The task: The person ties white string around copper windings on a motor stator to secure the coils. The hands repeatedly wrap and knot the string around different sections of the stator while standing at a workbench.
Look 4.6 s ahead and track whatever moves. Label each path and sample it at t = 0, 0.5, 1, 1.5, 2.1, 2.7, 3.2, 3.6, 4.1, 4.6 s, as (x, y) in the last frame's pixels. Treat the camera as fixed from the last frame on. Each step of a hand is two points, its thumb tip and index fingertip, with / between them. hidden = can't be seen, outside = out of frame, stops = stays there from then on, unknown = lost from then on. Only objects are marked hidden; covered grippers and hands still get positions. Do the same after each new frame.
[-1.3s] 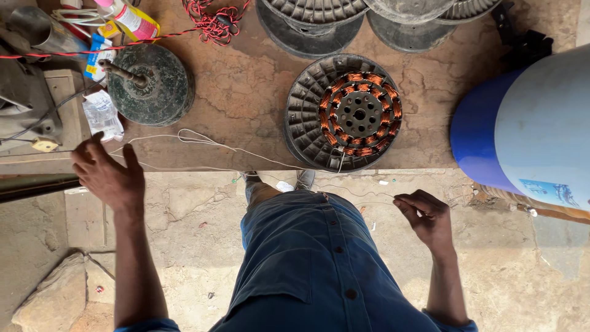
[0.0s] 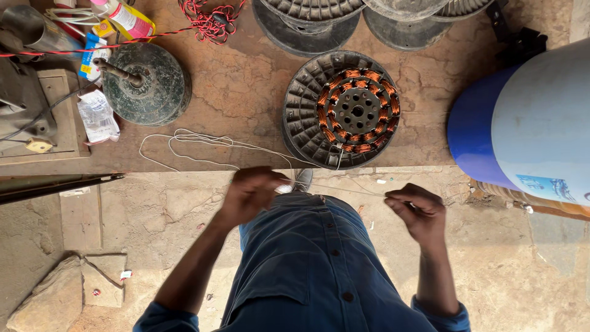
white string: (221, 143) (223, 144) (225, 144) (230, 157) (238, 159) (223, 144) (220, 128) (218, 131) (220, 126) (216, 123)
left hand: (273, 185)/(283, 181) (328, 217)/(326, 191) (299, 200)/(307, 201) (340, 210)/(338, 175) (347, 224)/(352, 217) (323, 187)/(321, 176) (321, 175)/(323, 164) (326, 172)/(316, 170) (334, 175)/(316, 159) (324, 157)/(319, 149)
right hand: (387, 200)/(388, 195) (352, 217)/(354, 210) (390, 199)/(392, 192) (364, 222)/(368, 219) (358, 233)/(359, 227) (351, 201)/(355, 193) (342, 203)/(361, 179) (359, 195)/(371, 184) (361, 167)/(362, 163) (348, 144)/(355, 140)

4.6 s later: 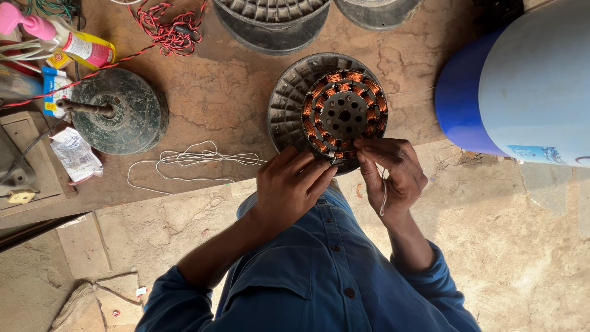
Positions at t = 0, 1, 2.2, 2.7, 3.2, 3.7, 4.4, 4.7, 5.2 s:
white string: (219, 158) (217, 159) (231, 161) (268, 163) (276, 164) (315, 172) (326, 167) (326, 166) (331, 165)
left hand: (335, 170)/(328, 163) (332, 172)/(339, 158) (352, 230)/(354, 222) (316, 180)/(333, 191) (329, 180)/(337, 188) (326, 177)/(335, 185) (331, 182)/(339, 186) (319, 176)/(328, 179) (325, 191)/(332, 190)
right hand: (357, 154)/(364, 150) (348, 147)/(353, 136) (384, 187)/(383, 195) (415, 198)/(406, 197) (436, 201)/(435, 197) (450, 201)/(435, 210) (351, 193)/(345, 184) (442, 214)/(435, 212) (409, 193)/(402, 180)

